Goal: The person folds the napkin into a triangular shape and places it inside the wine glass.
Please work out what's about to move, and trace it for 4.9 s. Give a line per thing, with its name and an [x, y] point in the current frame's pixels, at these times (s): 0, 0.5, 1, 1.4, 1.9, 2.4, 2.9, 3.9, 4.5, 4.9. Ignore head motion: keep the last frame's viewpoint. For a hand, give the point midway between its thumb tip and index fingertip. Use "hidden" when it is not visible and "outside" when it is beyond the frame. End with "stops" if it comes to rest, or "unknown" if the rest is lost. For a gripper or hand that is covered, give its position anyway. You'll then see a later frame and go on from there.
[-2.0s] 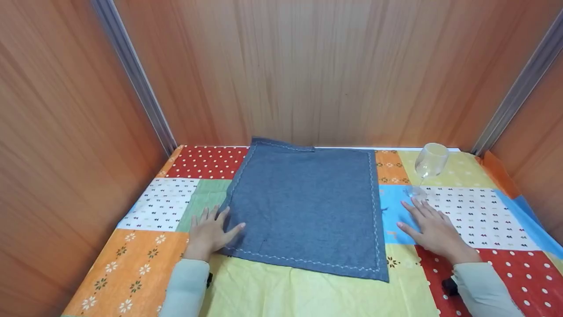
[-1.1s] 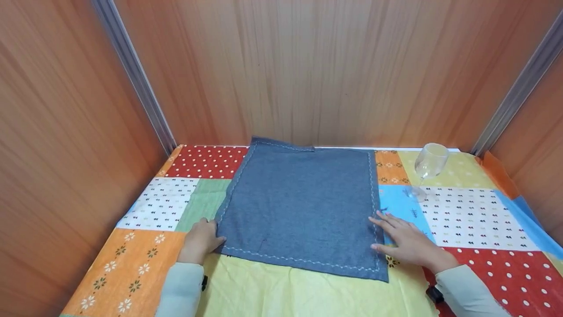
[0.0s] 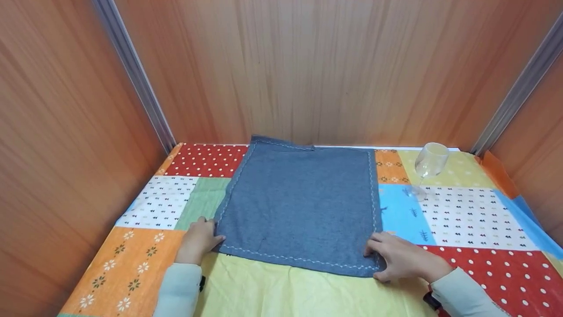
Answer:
right hand: [366, 268] [371, 262] [364, 239] [357, 221] [338, 203] [320, 192] [314, 202] [349, 200] [340, 184] [339, 191]

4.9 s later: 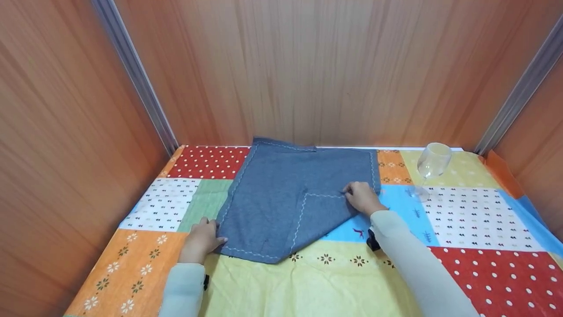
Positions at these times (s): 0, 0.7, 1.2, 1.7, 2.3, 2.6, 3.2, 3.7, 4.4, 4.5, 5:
blue-gray cloth napkin: [302, 195] [302, 195] [302, 195] [302, 196] [303, 196] [306, 197] [307, 198] [308, 198] [312, 199] stops
left hand: [217, 233] [217, 232] [217, 233] [217, 233] [222, 233] [224, 233] [224, 231] [225, 221] [229, 212] stops
right hand: [341, 192] [338, 192] [360, 187] [370, 195] [373, 201] [376, 205] [381, 209] [383, 213] [386, 225] [386, 226] [390, 234]

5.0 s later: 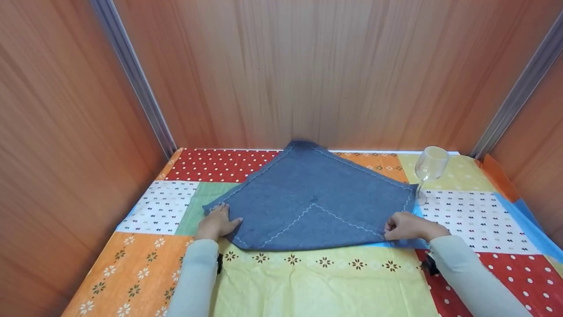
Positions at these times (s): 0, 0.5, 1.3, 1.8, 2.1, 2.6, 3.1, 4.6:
blue-gray cloth napkin: [312, 203] [314, 205] [317, 213] [319, 214] [318, 214] [318, 214] [318, 214] [319, 205]
right hand: [388, 237] [389, 243] [391, 260] [389, 259] [366, 244] [334, 228] [329, 221] [337, 192]

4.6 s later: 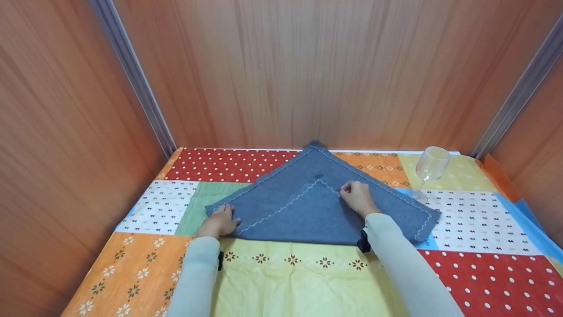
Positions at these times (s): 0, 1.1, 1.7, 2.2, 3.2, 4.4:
blue-gray cloth napkin: [319, 205] [319, 204] [319, 205] [319, 205] [326, 221] [330, 229]
left hand: [231, 212] [231, 212] [231, 214] [232, 214] [223, 224] [216, 231]
right hand: [337, 192] [350, 200] [386, 219] [397, 229] [408, 252] unknown

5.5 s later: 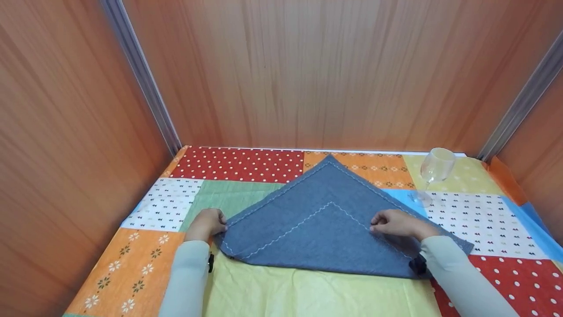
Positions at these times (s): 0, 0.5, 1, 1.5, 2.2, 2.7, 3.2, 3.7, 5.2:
blue-gray cloth napkin: [333, 229] [333, 228] [333, 228] [334, 221] [332, 221] [332, 217] [332, 218] [332, 217] [336, 234]
left hand: [220, 228] [220, 228] [220, 228] [220, 228] [221, 228] [221, 227] [221, 227] [220, 228] [245, 242]
right hand: [367, 228] [344, 210] [344, 208] [344, 188] [350, 198] [351, 190] [363, 204] [365, 204] [365, 214]

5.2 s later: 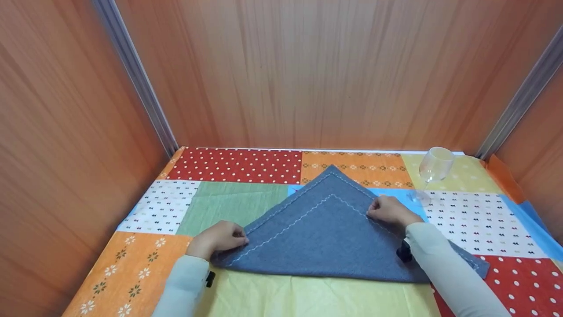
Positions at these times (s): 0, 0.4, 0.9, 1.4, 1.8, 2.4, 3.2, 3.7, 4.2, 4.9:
blue-gray cloth napkin: [334, 235] [335, 234] [335, 235] [335, 227] [335, 222] [333, 223] [332, 220] stops
left hand: [242, 244] [246, 252] [244, 252] [243, 233] [249, 220] [248, 223] [250, 223] [263, 226] [298, 241] [326, 253]
right hand: [364, 214] [356, 208] [352, 201] [355, 186] [357, 177] [369, 197] [366, 189] [371, 194] [380, 198] [383, 203]

